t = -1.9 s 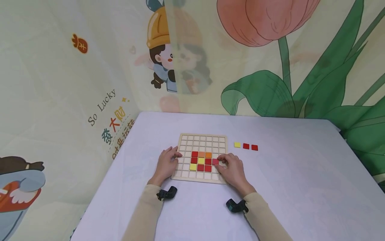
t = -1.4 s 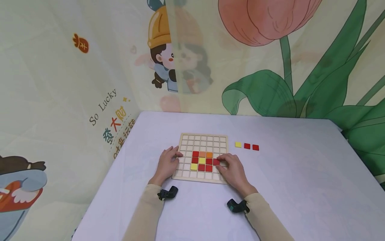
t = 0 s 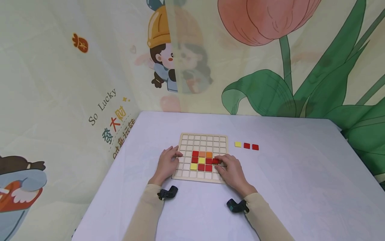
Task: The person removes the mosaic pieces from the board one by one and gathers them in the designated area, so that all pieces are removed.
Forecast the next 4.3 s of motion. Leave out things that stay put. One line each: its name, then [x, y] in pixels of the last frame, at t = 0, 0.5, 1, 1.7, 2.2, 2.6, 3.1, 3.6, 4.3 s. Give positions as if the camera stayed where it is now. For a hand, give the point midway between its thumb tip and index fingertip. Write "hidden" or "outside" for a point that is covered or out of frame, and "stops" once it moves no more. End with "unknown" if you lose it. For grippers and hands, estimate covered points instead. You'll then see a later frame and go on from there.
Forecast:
red square mosaic tile: [215, 161] [216, 161] [214, 160] [219, 158] [230, 153] [236, 151] stops
right hand: [214, 162] [214, 162] [215, 161] [218, 158] [230, 153] [236, 151] [240, 150] stops

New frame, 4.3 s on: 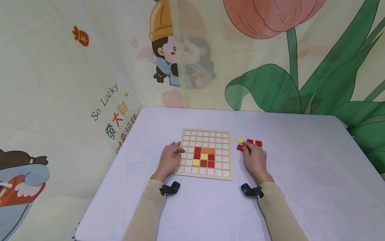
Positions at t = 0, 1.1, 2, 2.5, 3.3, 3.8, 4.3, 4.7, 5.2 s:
right hand: [243, 145] [243, 146] [229, 152] [216, 161] [211, 164] stops

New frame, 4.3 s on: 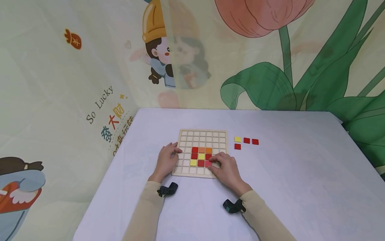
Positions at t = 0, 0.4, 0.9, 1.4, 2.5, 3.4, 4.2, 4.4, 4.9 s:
red square mosaic tile: [208, 163] [209, 164] [209, 163] [209, 161] [223, 154] [240, 148] [246, 149] stops
right hand: [207, 165] [207, 164] [207, 164] [207, 162] [221, 155] [239, 149] [247, 148] stops

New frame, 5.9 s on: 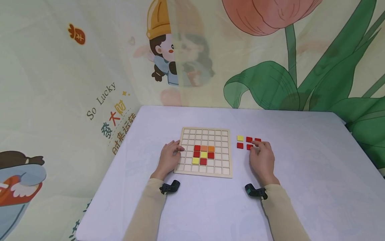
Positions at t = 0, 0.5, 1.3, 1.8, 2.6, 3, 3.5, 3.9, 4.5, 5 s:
right hand: [252, 146] [233, 150] [220, 156] [208, 161] [204, 162] stops

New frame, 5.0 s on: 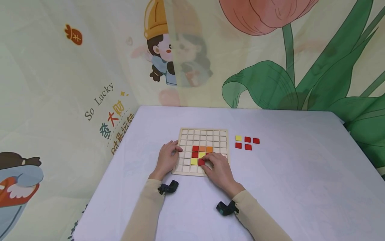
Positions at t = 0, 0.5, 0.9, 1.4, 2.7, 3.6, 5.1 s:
red square mosaic tile: [202, 162] [202, 162] [202, 162] [204, 160] [232, 149] [252, 144] [257, 148]
right hand: [201, 163] [201, 163] [200, 163] [201, 162] [230, 149] [251, 144] [258, 148]

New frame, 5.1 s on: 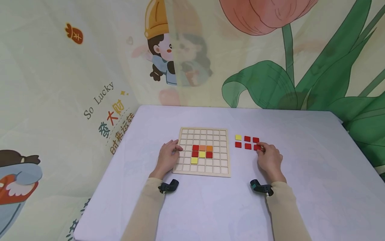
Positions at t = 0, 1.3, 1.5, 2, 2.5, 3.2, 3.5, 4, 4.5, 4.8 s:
right hand: [258, 147] [254, 145] [243, 146] [228, 151] [219, 154] [213, 154] [210, 154] stops

